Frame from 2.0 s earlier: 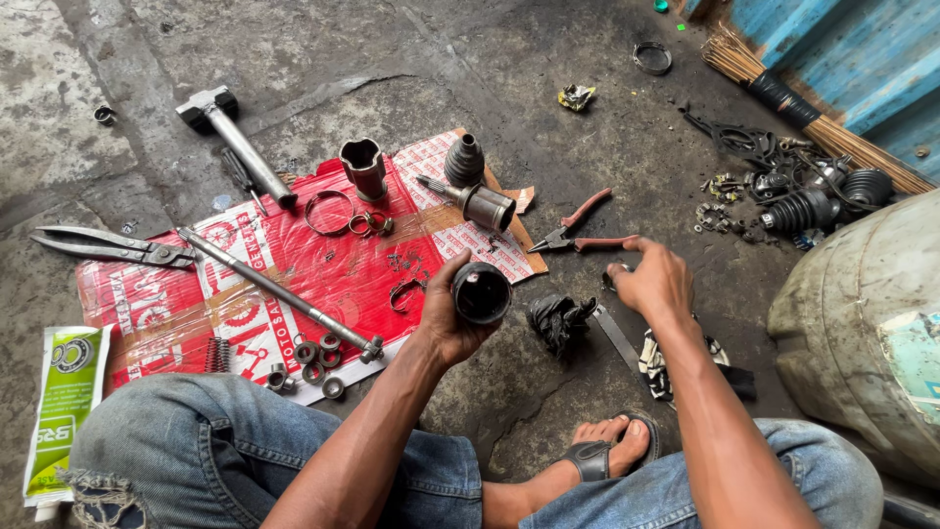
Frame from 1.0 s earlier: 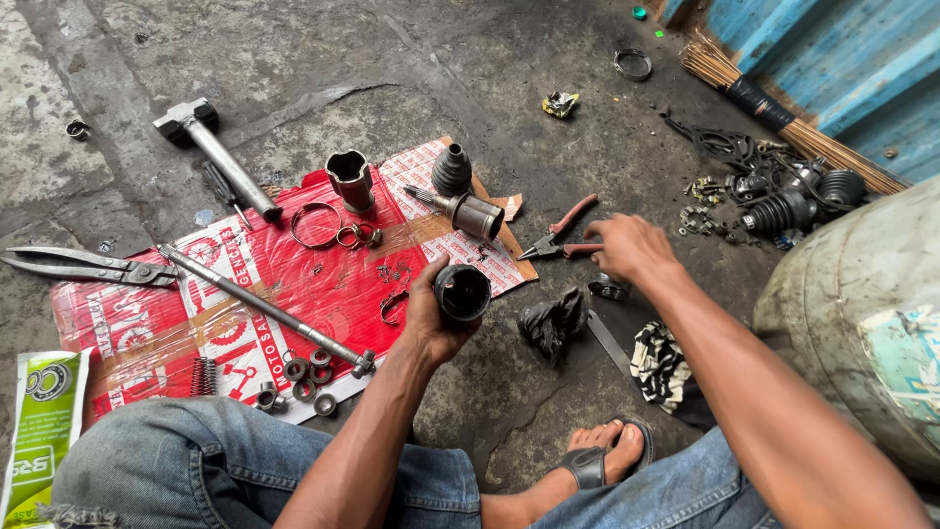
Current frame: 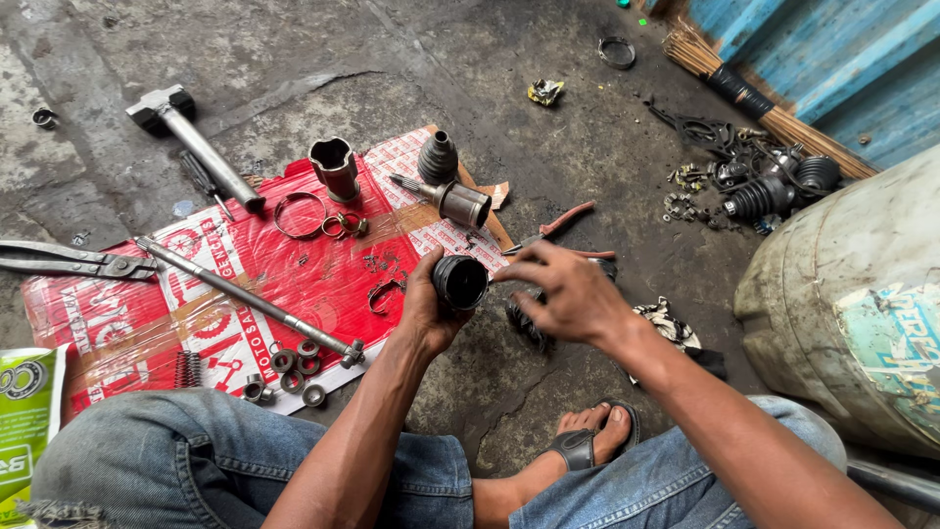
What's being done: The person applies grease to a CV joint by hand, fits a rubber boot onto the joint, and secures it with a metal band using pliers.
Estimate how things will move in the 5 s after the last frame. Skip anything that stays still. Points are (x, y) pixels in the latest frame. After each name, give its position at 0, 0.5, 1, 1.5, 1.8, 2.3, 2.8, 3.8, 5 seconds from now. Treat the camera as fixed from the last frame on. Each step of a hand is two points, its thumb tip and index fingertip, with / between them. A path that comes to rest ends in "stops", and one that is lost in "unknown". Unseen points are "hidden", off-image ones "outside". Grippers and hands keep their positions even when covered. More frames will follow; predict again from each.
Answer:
black rubber CV boot: (460, 282) (457, 282) (469, 282) (464, 290) (471, 294) (477, 293) (484, 300) (506, 306) (529, 305)
left hand: (436, 248)/(461, 261) (436, 252)/(458, 261) (444, 250)/(463, 265) (451, 252)/(470, 271) (455, 257)/(468, 271) (466, 253)/(487, 267) (481, 262)/(495, 268) (503, 273)/(518, 318) (521, 307)/(525, 336)
right hand: (516, 299)/(502, 281) (495, 285)/(473, 276) (500, 281)/(493, 280) (499, 287)/(481, 281) (503, 303)/(495, 297) (510, 321)/(506, 300) (513, 324)/(512, 294) (490, 344)/(504, 247) (523, 346)/(538, 262)

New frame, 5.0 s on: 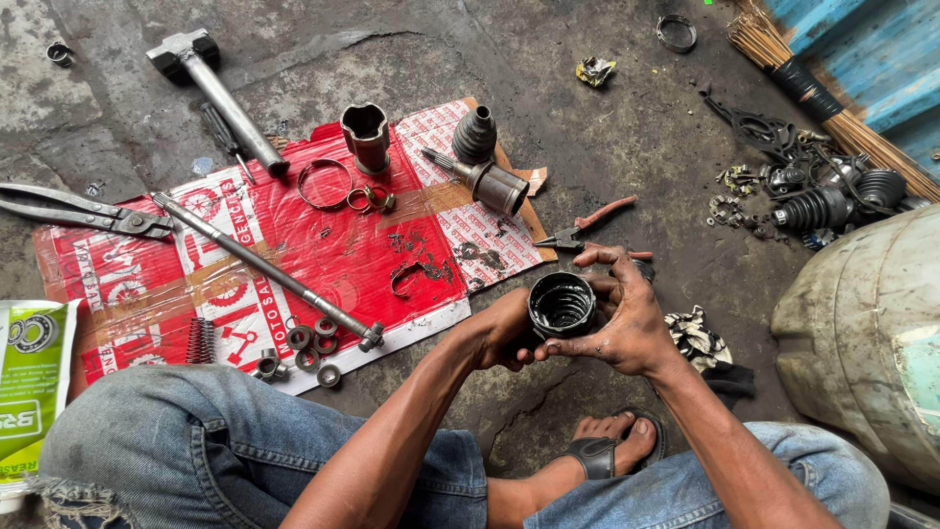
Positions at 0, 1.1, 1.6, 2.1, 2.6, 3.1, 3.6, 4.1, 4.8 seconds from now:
black rubber CV boot: (561, 306) (523, 289) (512, 283) (512, 282) (507, 304) (500, 296) (500, 287) (496, 273) (463, 238)
left hand: (549, 305)/(551, 337) (535, 322)/(524, 262) (513, 299)/(518, 245) (533, 315)/(518, 262) (489, 330)/(517, 290) (481, 318)/(508, 283) (492, 310)/(505, 259) (492, 270)/(493, 236) (477, 252)/(454, 212)
right hand: (552, 350)/(577, 261) (538, 338)/(546, 285) (525, 345)/(522, 301) (540, 320)/(519, 305) (575, 296)/(522, 289) (557, 310)/(525, 303) (520, 369)/(503, 314) (520, 386)/(494, 307) (577, 343)/(589, 292)

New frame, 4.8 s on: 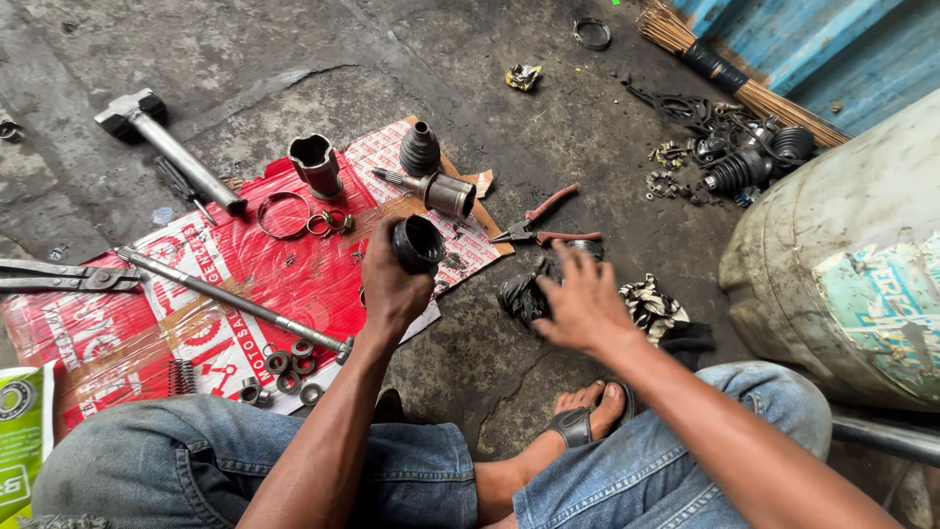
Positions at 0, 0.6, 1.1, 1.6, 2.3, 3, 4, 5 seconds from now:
black rubber CV boot: (417, 244) (451, 263) (474, 286) (484, 297) (489, 288) (503, 268) (467, 261) (398, 251)
left hand: (432, 254)/(406, 222) (462, 277)/(442, 237) (490, 321)/(467, 261) (494, 319)/(493, 274) (490, 306)/(488, 260) (488, 293)/(482, 246) (481, 282)/(450, 239) (431, 273)/(395, 239)
right hand: (538, 325)/(543, 278) (544, 309)/(562, 300) (540, 314)/(558, 304) (538, 312)/(503, 303) (510, 359)/(483, 315) (501, 348)/(476, 273) (547, 309)/(556, 313) (392, 287)/(401, 273)

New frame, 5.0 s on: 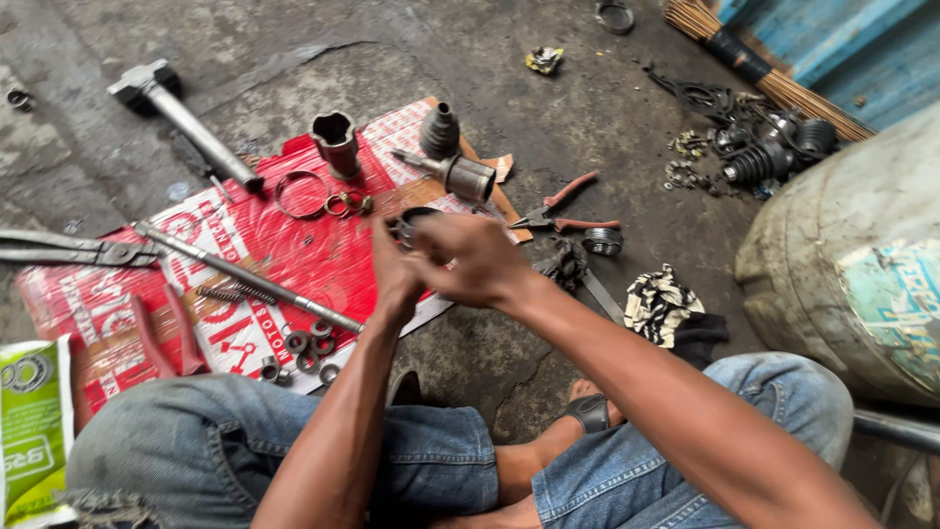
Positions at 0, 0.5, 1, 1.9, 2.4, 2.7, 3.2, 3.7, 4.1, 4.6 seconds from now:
black rubber CV boot: (411, 228) (436, 246) (432, 247) (459, 252) (470, 257) (466, 255) (489, 269) (497, 278) stops
pink-handled combination pliers: (172, 341) (172, 341) (161, 357) (420, 156) (620, 211) (612, 216) (550, 264) (548, 267) (547, 278) (538, 292)
left hand: (444, 251)/(407, 216) (452, 275)/(422, 234) (454, 272)/(417, 232) (456, 284)/(462, 233) (474, 293)/(478, 235) (471, 292)/(473, 234) (475, 292)/(499, 243) (483, 288)/(510, 246) (489, 291)/(512, 260) (492, 294)/(510, 255)
right hand: (409, 263)/(418, 249) (194, 317)/(187, 325) (175, 347)/(162, 348) (432, 180)/(410, 169) (644, 251)/(628, 225) (594, 248)/(590, 229) (569, 277)/(549, 263) (558, 276)/(561, 273) (552, 282)/(551, 278) (539, 300)/(553, 302)

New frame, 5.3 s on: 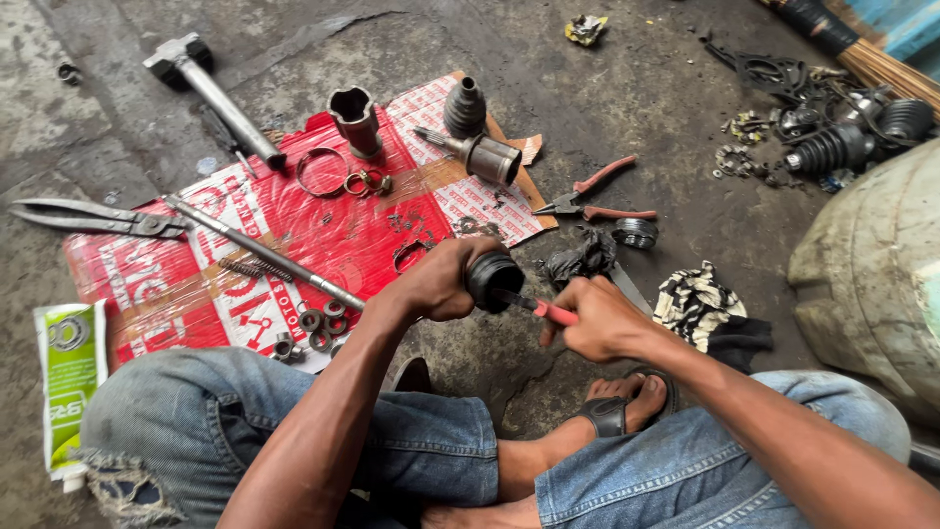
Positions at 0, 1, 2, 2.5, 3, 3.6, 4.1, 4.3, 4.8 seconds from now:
black rubber CV boot: (493, 281) (431, 247) (475, 266) (474, 266) (471, 259) (475, 271) stops
pink-handled combination pliers: (549, 310) (552, 288) (518, 286) (516, 297) (520, 280) (517, 291) (515, 303) (508, 297) (511, 306)
left hand: (488, 306)/(504, 269) (426, 206)/(434, 221) (463, 220)/(497, 245) (467, 224)/(493, 248) (459, 220)/(490, 241) (481, 221)/(489, 241) (491, 243)/(490, 250) (481, 233)/(483, 237) (486, 242)/(483, 253)
right hand: (578, 332)/(548, 337) (560, 300)/(551, 297) (554, 320)/(546, 302) (551, 330)/(553, 319) (556, 316)/(546, 300) (528, 305)/(536, 301) (534, 323)/(545, 319) (524, 313)/(533, 314) (527, 327)/(536, 325)

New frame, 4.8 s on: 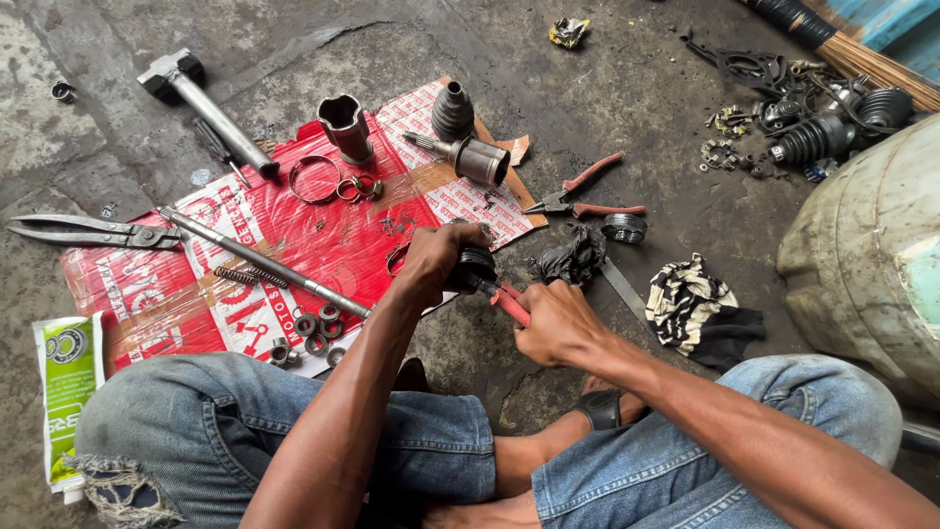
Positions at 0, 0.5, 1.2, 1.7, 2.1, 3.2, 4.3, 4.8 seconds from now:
black rubber CV boot: (472, 269) (468, 264) (468, 252) (472, 255) (481, 257) (483, 255) (489, 262) (466, 287)
pink-handled combination pliers: (510, 303) (516, 300) (501, 297) (499, 298) (518, 296) (541, 309) (540, 321) (517, 325)
left hand: (483, 240)/(481, 250) (464, 232)/(468, 232) (458, 215)/(429, 217) (457, 222)/(422, 217) (466, 292)/(471, 210) (475, 288)/(489, 208) (469, 284)/(491, 253) (428, 312)/(473, 291)
right hand: (526, 323)/(535, 322) (521, 326)/(541, 320) (512, 324)/(513, 327) (513, 321)/(515, 325) (534, 333)/(518, 343) (561, 350)/(547, 355) (568, 365)/(552, 355) (554, 365)/(537, 380)

